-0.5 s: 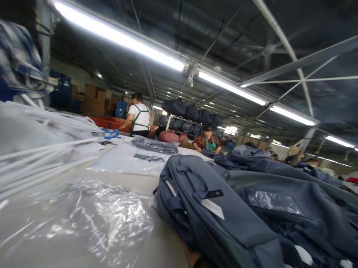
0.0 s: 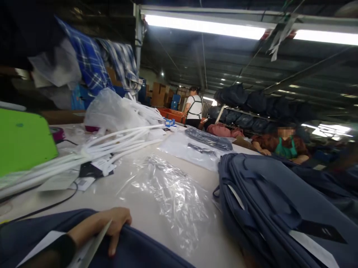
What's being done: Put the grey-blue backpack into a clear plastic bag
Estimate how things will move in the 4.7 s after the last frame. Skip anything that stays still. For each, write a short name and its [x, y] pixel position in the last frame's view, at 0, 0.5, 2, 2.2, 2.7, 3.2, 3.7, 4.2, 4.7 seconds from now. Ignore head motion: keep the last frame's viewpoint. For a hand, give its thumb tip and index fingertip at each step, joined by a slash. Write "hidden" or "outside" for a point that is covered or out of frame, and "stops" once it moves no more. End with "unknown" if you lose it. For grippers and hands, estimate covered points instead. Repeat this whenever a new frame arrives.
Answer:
grey-blue backpack with hang tags: [95, 246] [43, 249] outside stops
clear plastic bag: [165, 197] [163, 193] [170, 184] [169, 186] [163, 185] [159, 195] [162, 194] stops
left hand: [112, 263]/[120, 238] [109, 264]/[119, 240] [131, 220]/[134, 215] [134, 207]/[135, 211] [139, 198]/[137, 203] [130, 210]/[124, 207] [132, 209]/[127, 211] [178, 220]/[174, 225] [143, 207]/[149, 211]

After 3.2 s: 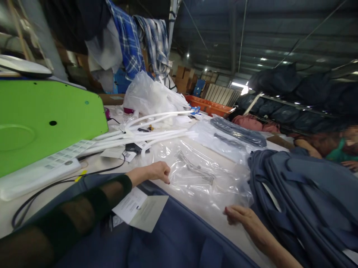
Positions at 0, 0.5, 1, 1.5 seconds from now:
left hand: [167, 184]/[163, 180] [169, 183]/[165, 184] [211, 202]/[207, 205] [177, 183]/[182, 188]
right hand: [225, 207]/[224, 217] [232, 205]/[239, 218] [228, 207]/[231, 218] [229, 211]/[235, 221]

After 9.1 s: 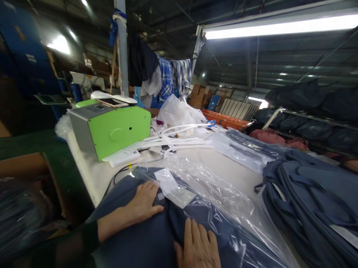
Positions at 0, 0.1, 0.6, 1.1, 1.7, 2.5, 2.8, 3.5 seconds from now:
grey-blue backpack with hang tags: [171, 227] [169, 224] [161, 222] [161, 220] [163, 224] [168, 226] [172, 230] [170, 234]
clear plastic bag: [221, 201] [221, 201] [221, 201] [208, 197] [207, 198] [210, 205] [219, 195] [210, 206]
left hand: [161, 208]/[161, 184] [160, 209]/[162, 181] [159, 188]/[163, 176] [155, 190]/[162, 178] [157, 208]/[162, 194] [154, 204]/[160, 199] [155, 201]/[157, 201] [155, 177]/[158, 179]
right hand: [180, 239]/[184, 221] [178, 229]/[184, 212] [173, 205]/[177, 188] [171, 196]/[166, 183] [176, 199]/[167, 191] [173, 218]/[165, 200] [198, 192]/[209, 179] [182, 225]/[178, 229]

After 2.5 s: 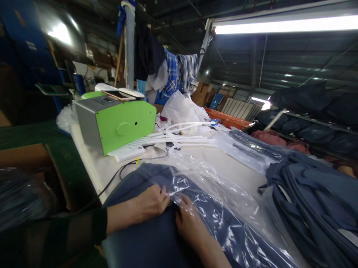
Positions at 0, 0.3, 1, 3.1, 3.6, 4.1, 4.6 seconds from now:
grey-blue backpack with hang tags: [176, 223] [180, 228] [179, 232] [177, 248] [186, 244] [199, 225] [212, 224]
clear plastic bag: [221, 205] [229, 194] [223, 205] [232, 181] stops
left hand: [162, 201]/[167, 196] [163, 198]/[164, 198] [164, 174]/[166, 176] outside/[187, 239] outside/[202, 246] [195, 224]/[197, 216] [185, 208]/[200, 190]
right hand: [181, 216]/[173, 197] [208, 191]/[217, 179] [191, 223]/[187, 227] unknown

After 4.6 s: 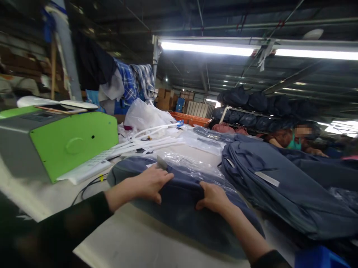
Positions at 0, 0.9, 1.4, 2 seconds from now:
grey-blue backpack with hang tags: [182, 201] [189, 191] [184, 187] [175, 190]
left hand: [158, 198]/[169, 179] [148, 194]/[161, 188] [172, 229]/[182, 201] [171, 228]/[182, 207]
right hand: [197, 207]/[199, 192] [208, 217]/[191, 202] [199, 219]/[183, 207] [212, 233]/[216, 212]

